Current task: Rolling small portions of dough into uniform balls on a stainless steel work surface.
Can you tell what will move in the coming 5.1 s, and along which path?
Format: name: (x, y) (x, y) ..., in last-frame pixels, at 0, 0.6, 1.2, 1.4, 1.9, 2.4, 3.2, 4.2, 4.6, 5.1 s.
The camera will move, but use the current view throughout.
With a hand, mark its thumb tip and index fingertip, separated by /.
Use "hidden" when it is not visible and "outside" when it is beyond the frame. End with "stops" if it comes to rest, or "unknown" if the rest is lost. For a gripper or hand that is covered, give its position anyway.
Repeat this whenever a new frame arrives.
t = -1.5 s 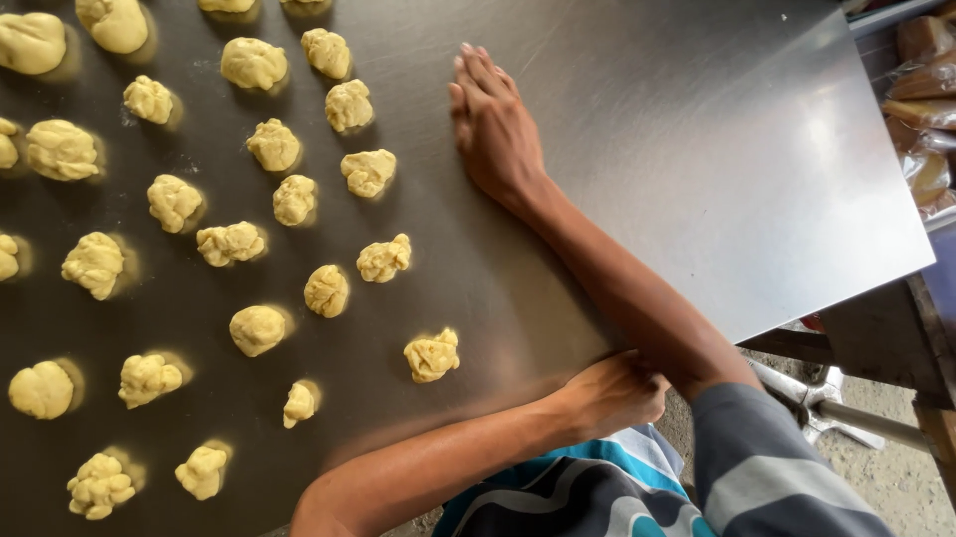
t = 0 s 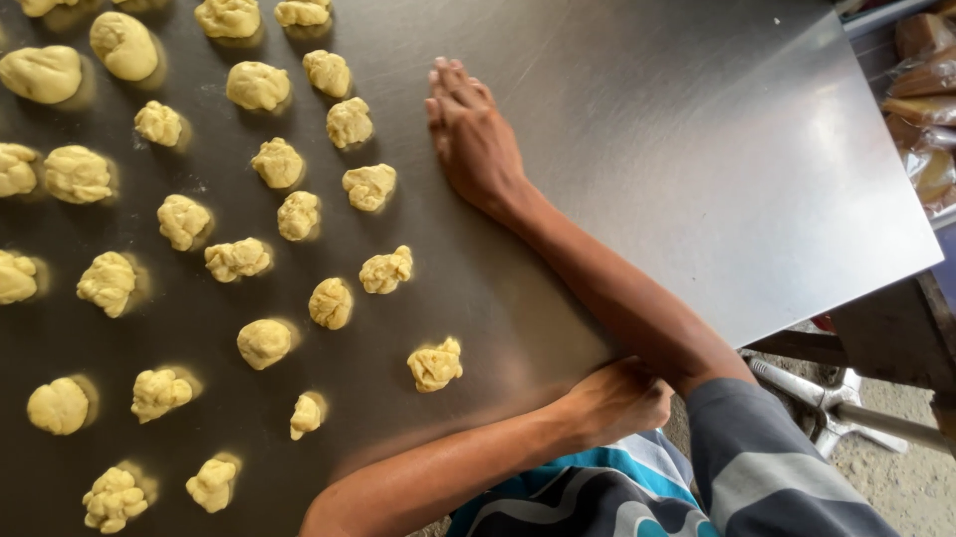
right hand: (431, 105)/(434, 72) (418, 141)/(413, 103) (441, 165)/(436, 127) (430, 107)/(431, 74) (421, 110)/(423, 74) (414, 115)/(415, 81) (444, 119)/(441, 86) (432, 107)/(430, 76) (446, 115)/(442, 84) (444, 109)/(442, 77)

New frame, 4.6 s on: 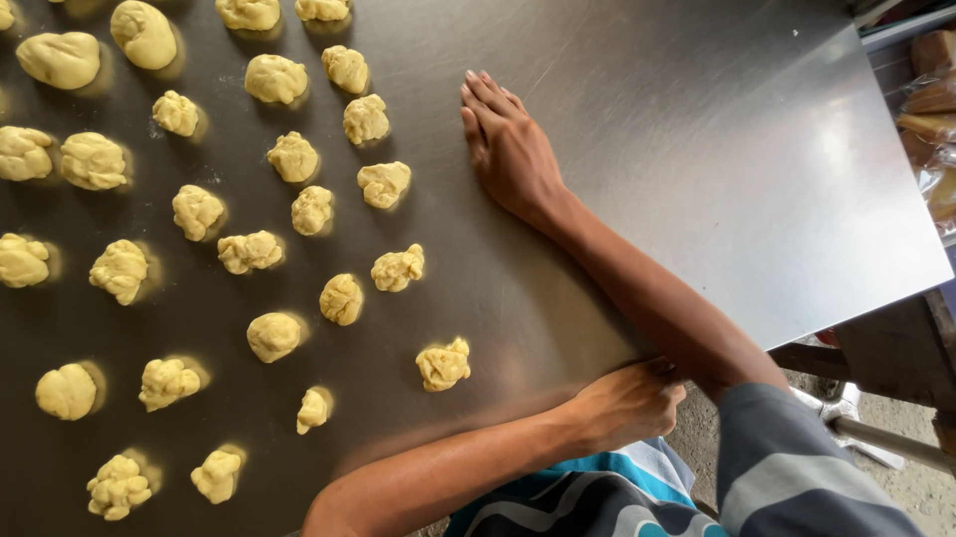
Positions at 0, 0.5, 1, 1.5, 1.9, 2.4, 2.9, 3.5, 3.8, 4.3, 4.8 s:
left hand: (652, 404)/(650, 412) (662, 407)/(661, 409) (660, 401)/(665, 406) (657, 400)/(669, 403) (656, 407)/(658, 409) (654, 403)/(674, 399) (652, 398)/(656, 407) stops
right hand: (464, 116)/(460, 85) (462, 110)/(460, 78) (449, 108)/(448, 75) (449, 97)/(453, 65) (467, 107)/(465, 76) (453, 98)/(457, 66) (444, 96)/(448, 66) (435, 152)/(430, 119) (440, 107)/(441, 77) (433, 111)/(433, 75) (438, 128)/(432, 98)

